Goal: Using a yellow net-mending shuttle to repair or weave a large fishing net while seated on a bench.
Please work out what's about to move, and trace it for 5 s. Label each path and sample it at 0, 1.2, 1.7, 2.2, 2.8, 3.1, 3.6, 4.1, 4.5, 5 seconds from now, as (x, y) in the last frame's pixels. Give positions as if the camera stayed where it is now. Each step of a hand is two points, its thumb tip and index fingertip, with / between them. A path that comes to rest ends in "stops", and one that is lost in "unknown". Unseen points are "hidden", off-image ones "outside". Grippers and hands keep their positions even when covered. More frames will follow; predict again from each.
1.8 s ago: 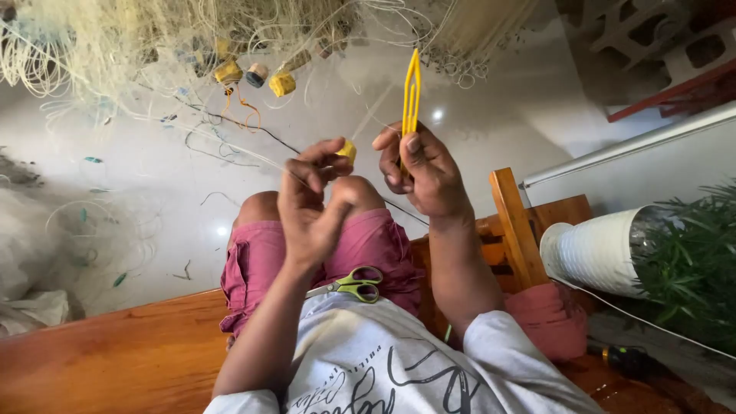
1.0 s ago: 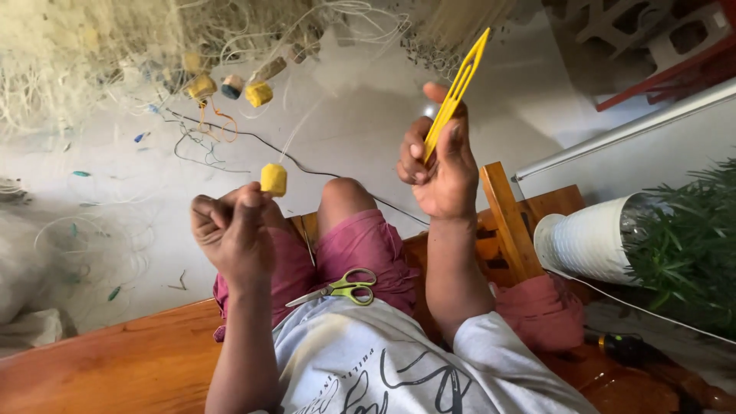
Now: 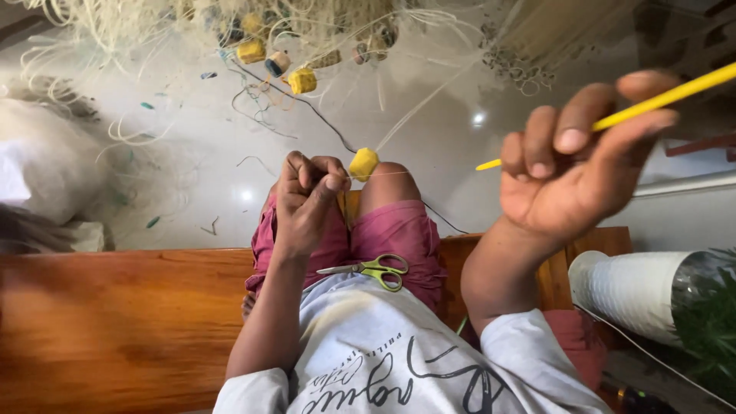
yellow net-mending shuttle: (609, 120) (380, 171) (407, 149) (408, 148) (398, 166) (399, 171) (396, 175) (395, 176) (393, 180) (402, 119)
yellow foam float on nylon net line: (363, 164) (350, 154) (366, 158) (367, 161) (353, 168) (356, 157) (351, 156) (347, 157) (336, 154) (318, 153)
left hand: (335, 178)/(304, 184) (343, 174)/(306, 187) (311, 161)/(303, 173) (300, 157)/(311, 163) (326, 168)/(305, 180) (322, 165)/(304, 181) (318, 168)/(300, 184) (320, 174)/(298, 192) (317, 171)/(291, 198) (317, 169)/(275, 196)
right hand: (657, 131)/(627, 86) (356, 175)/(345, 167) (355, 164)/(352, 156) (369, 145)/(365, 140) (367, 160)/(363, 156) (365, 162)/(363, 163) (360, 167)/(358, 166) (358, 171)/(356, 169) (355, 175)/(354, 171) (358, 130)/(352, 105)

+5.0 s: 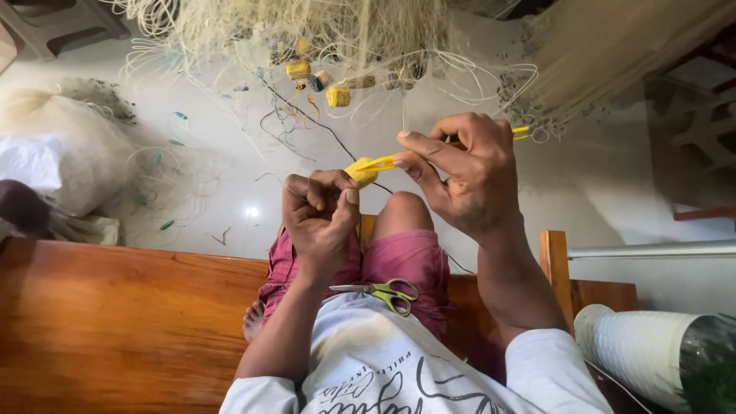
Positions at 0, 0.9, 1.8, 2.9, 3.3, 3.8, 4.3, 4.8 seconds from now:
yellow net-mending shuttle: (443, 151) (369, 188) (410, 193) (486, 219) (411, 208) (433, 215) (411, 255) (554, 220)
yellow foam float on nylon net line: (361, 173) hidden (394, 168) (386, 172) (404, 184) (386, 183) (362, 162) (362, 161)
left hand: (359, 187)/(318, 207) (380, 191)/(344, 200) (383, 176)/(346, 188) (378, 178)/(345, 192) (388, 192)/(353, 199) (357, 181)/(338, 193) (375, 193)/(334, 197) (329, 160)/(320, 178)
right hand: (402, 156)/(400, 135) (374, 183)/(360, 174) (415, 198)/(411, 188) (470, 237)/(469, 215) (399, 197)/(390, 219) (412, 215)/(402, 234) (390, 256)/(370, 248) (586, 224)/(573, 189)

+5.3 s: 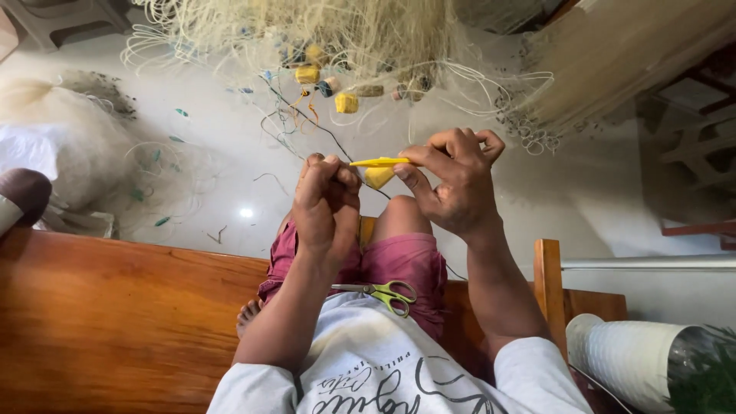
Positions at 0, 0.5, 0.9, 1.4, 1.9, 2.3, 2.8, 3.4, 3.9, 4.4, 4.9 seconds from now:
yellow net-mending shuttle: (408, 161) (398, 174) (490, 264) (426, 231) (426, 274) (420, 266) (423, 168) (465, 239) (427, 217) (434, 240) (417, 179)
yellow foam float on nylon net line: (379, 174) (385, 171) (399, 178) (392, 169) (389, 162) (374, 164) (385, 176) (397, 172) (385, 166) (387, 170) (388, 187)
left hand: (333, 162)/(320, 178) (344, 176)/(333, 188) (381, 169)/(368, 189) (366, 168)/(355, 186) (384, 166)/(351, 183) (394, 193)/(354, 198) (349, 170)/(336, 185) (375, 163)/(367, 182) (364, 162)/(348, 180) (371, 162)/(343, 177) (345, 180)/(333, 183)
right hand: (396, 168)/(400, 158) (384, 193)/(396, 139) (449, 283)/(483, 259) (409, 238)/(402, 230) (392, 268)/(382, 261) (421, 303)/(393, 251) (416, 169)/(419, 161) (429, 237)/(449, 245) (409, 226)/(406, 219) (400, 232)/(396, 238) (394, 180)/(401, 162)

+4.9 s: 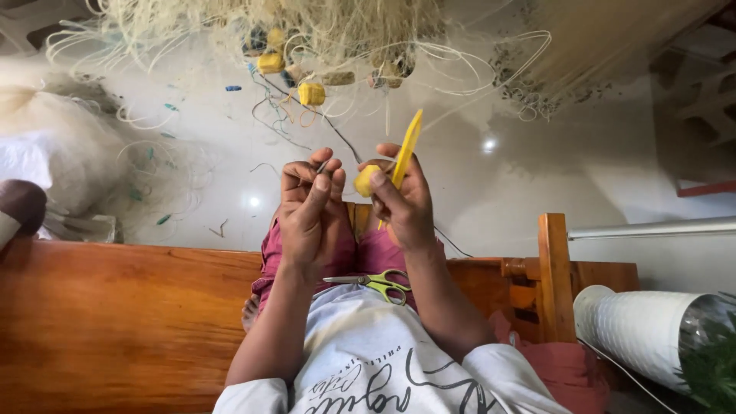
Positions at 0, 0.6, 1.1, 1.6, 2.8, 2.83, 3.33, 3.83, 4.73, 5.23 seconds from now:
yellow net-mending shuttle: (400, 169) (418, 179) (437, 173) (464, 276) (438, 135) (442, 127) (374, 201) (623, 221) (436, 154) (362, 158)
yellow foam float on nylon net line: (369, 181) (380, 185) (377, 183) (365, 159) (387, 180) (386, 179) (378, 174) (369, 170) (359, 174) (367, 175)
left hand: (322, 177)/(310, 181) (321, 179)/(323, 171) (316, 177)/(319, 173) (318, 173)/(327, 170) (331, 173)/(345, 169) (331, 172)/(345, 168) (334, 172)/(352, 179) (319, 171)/(334, 176) (305, 166)/(323, 171) (311, 167)/(326, 175)
right hand: (375, 173)/(383, 152) (393, 187)/(397, 171) (442, 191)/(422, 172) (496, 278)/(451, 256) (409, 154)/(415, 140) (406, 150)/(415, 137) (363, 227)/(352, 205) (672, 245)/(697, 220) (401, 178)/(385, 177) (353, 167)/(332, 146)

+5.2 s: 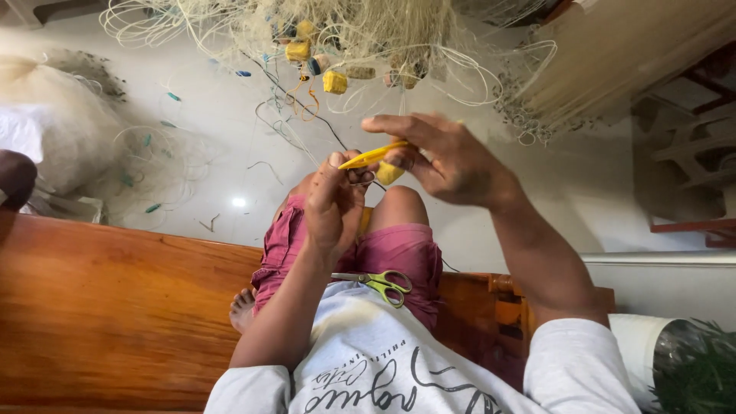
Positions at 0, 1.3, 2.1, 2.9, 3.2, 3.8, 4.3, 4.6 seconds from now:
yellow net-mending shuttle: (397, 148) (429, 75) (471, 94) (397, 248) (417, 178) (440, 160) (435, 162) (408, 180)
yellow foam float on nylon net line: (390, 170) (403, 168) (404, 174) (389, 170) (401, 174) (414, 176) (422, 169) (427, 172)
left hand: (337, 157)/(350, 166) (361, 180)/(357, 189) (361, 189)/(361, 195) (365, 191)/(348, 188) (362, 186)/(360, 192) (365, 172)/(374, 179) (358, 168)/(380, 181) (355, 172)/(379, 185)
right hand: (387, 157)/(369, 135) (407, 88)/(386, 90) (439, 98)/(420, 109) (404, 273)/(392, 241) (424, 177)/(420, 171) (422, 163)/(427, 156) (428, 171)/(431, 154) (401, 198)/(392, 187)

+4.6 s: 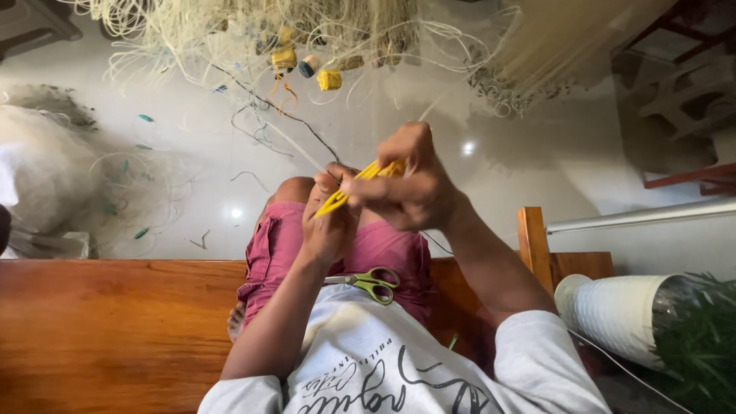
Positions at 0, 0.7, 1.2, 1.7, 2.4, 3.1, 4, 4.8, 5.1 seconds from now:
yellow net-mending shuttle: (362, 184) (363, 209) (455, 285) (419, 253) (462, 201) (414, 165) (377, 160) (557, 263) (555, 319)
yellow foam float on nylon net line: (391, 169) (392, 171) (381, 166) (372, 162) (378, 178) (374, 179) (368, 148) (359, 184) (345, 182)
left hand: (317, 180)/(345, 188) (327, 189)/(360, 196) (351, 188)/(359, 170) (347, 186)/(353, 169) (336, 182)/(342, 176) (325, 192)/(330, 186) (363, 178)/(354, 178) (320, 185)/(315, 183) (314, 186)/(311, 186)
right hand: (357, 204)/(347, 194) (357, 242)/(343, 233) (434, 293)/(423, 288) (392, 260)/(380, 251) (426, 189)/(409, 183) (382, 153)/(382, 143) (381, 175)/(379, 167) (609, 295)/(613, 274) (614, 365)/(585, 348)

